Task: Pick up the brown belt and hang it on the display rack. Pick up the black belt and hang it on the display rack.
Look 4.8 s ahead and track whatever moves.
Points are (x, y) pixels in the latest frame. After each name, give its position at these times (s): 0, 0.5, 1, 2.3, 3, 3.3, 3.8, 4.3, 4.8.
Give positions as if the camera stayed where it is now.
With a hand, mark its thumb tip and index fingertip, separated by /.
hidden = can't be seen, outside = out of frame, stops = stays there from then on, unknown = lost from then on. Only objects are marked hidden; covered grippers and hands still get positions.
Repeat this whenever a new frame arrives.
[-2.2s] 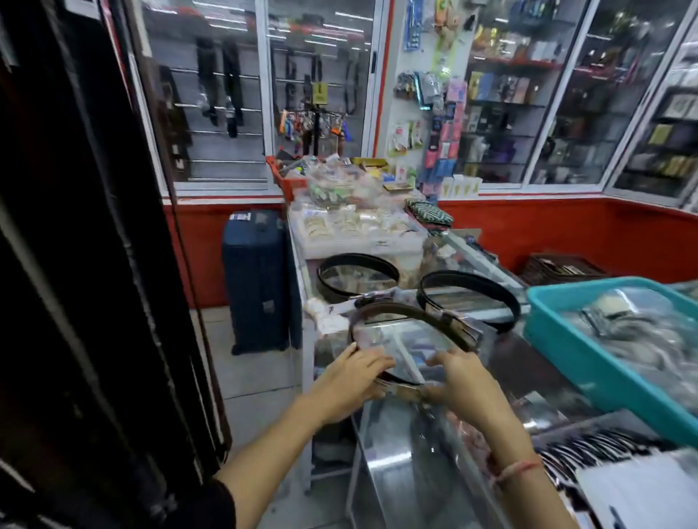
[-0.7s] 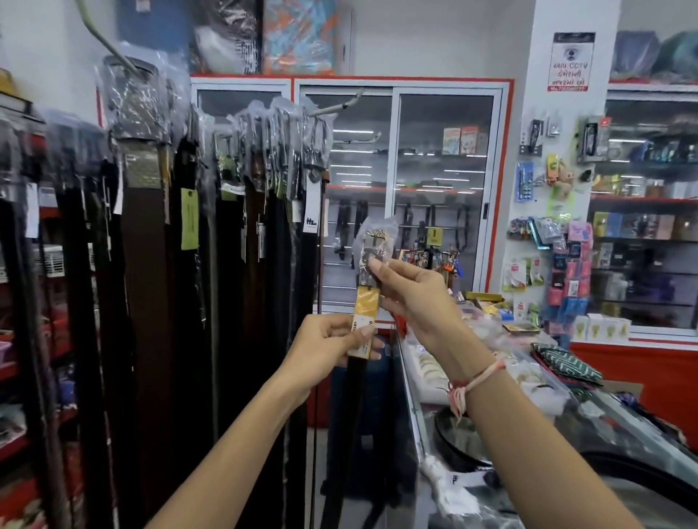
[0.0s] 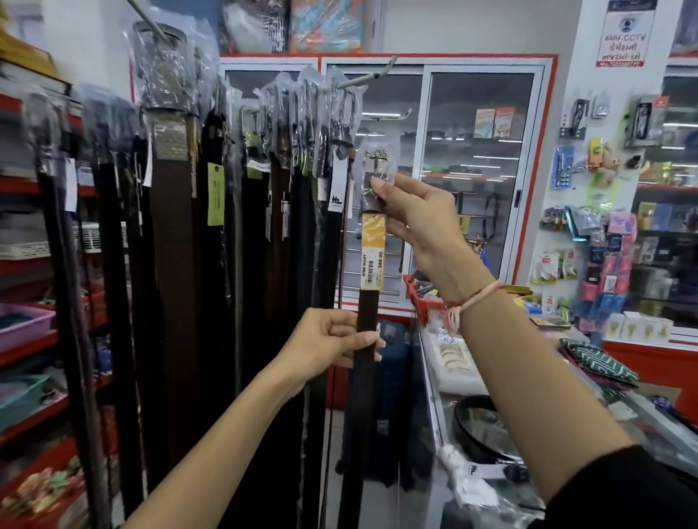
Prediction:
brown belt with yellow price tag: (365, 333) (221, 260) (101, 195) (151, 235) (182, 216) stops
black belt with white tag: (469, 431) (469, 431) (469, 431) (469, 431) (469, 431) (469, 431) (511, 404) (502, 410) (435, 380)
left hand: (376, 335)/(377, 330) (221, 132)/(250, 162) (107, 39)/(145, 71) (148, 114)/(158, 123) (353, 279)/(355, 264) (465, 402)/(466, 389) (482, 467)/(500, 444) (496, 439)/(495, 431) (443, 327)/(444, 320)
right hand: (373, 187)/(376, 183) (205, 58)/(215, 63) outside (150, 24)/(156, 30) (398, 213)/(390, 208) (494, 354)/(490, 356) (544, 482)/(538, 445) (541, 451)/(553, 443) (451, 295)/(458, 282)

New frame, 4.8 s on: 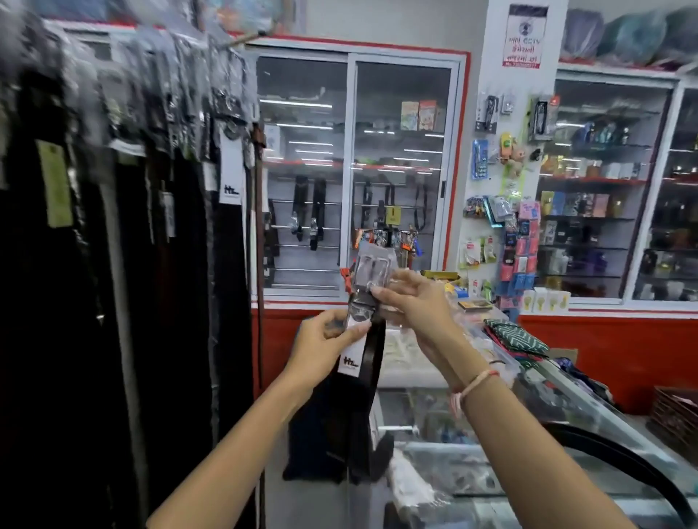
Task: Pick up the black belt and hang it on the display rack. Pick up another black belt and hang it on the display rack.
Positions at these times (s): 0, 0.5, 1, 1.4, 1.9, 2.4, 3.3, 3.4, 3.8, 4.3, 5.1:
black belt with white tag: (354, 393) (310, 335) (309, 324) (312, 264) (277, 226) (277, 224) (224, 262) (219, 272) (220, 284) stops
black belt with gold buckle: (619, 453) (619, 453) (619, 453) (619, 453) (619, 453) (619, 453) (619, 453) (619, 453) (619, 453) (609, 450) (507, 442)
left hand: (366, 328)/(366, 320) (326, 311)/(342, 330) (326, 317)/(341, 336) (325, 231)/(333, 230) (298, 195)/(305, 187) (299, 195)/(306, 187) (247, 223)/(220, 213) (245, 243)/(221, 225) (338, 334)/(336, 303) (519, 482)/(539, 456) (490, 522)/(494, 493)
right hand: (373, 292)/(380, 277) (346, 167)/(352, 154) (329, 153)/(343, 152) (304, 90)/(319, 89) (282, 49)/(294, 46) (288, 52)/(301, 54) (234, 105)/(250, 114) (236, 139)/(250, 135) (355, 268)/(355, 263) (579, 498)/(592, 487) outside/(557, 523)

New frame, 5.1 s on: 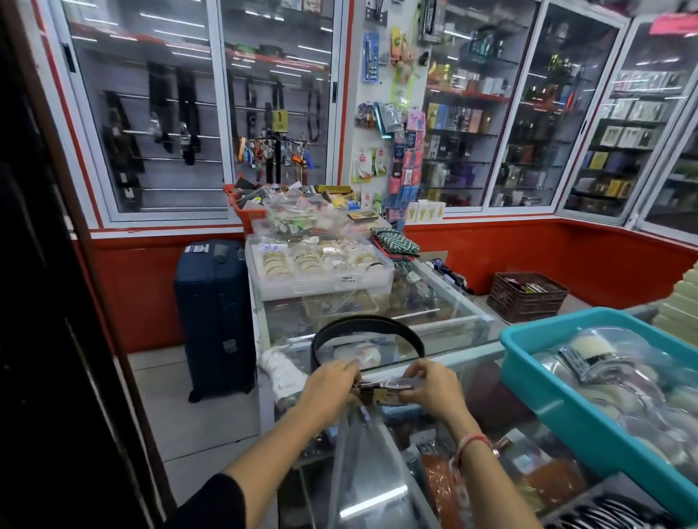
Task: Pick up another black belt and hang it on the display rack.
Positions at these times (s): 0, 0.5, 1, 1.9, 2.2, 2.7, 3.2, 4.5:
black belt with gold buckle: (369, 326) (298, 327) (157, 364) (47, 274) outside outside outside outside
left hand: (355, 392)/(360, 369) (303, 358)/(294, 351) (205, 279)/(217, 282) (113, 240)/(114, 226) (96, 224)/(82, 212) (37, 7)/outside outside unknown
right hand: (399, 398)/(406, 379) (330, 332)/(336, 327) (216, 189)/(192, 198) (4, 19)/(10, 5) outside outside outside unknown

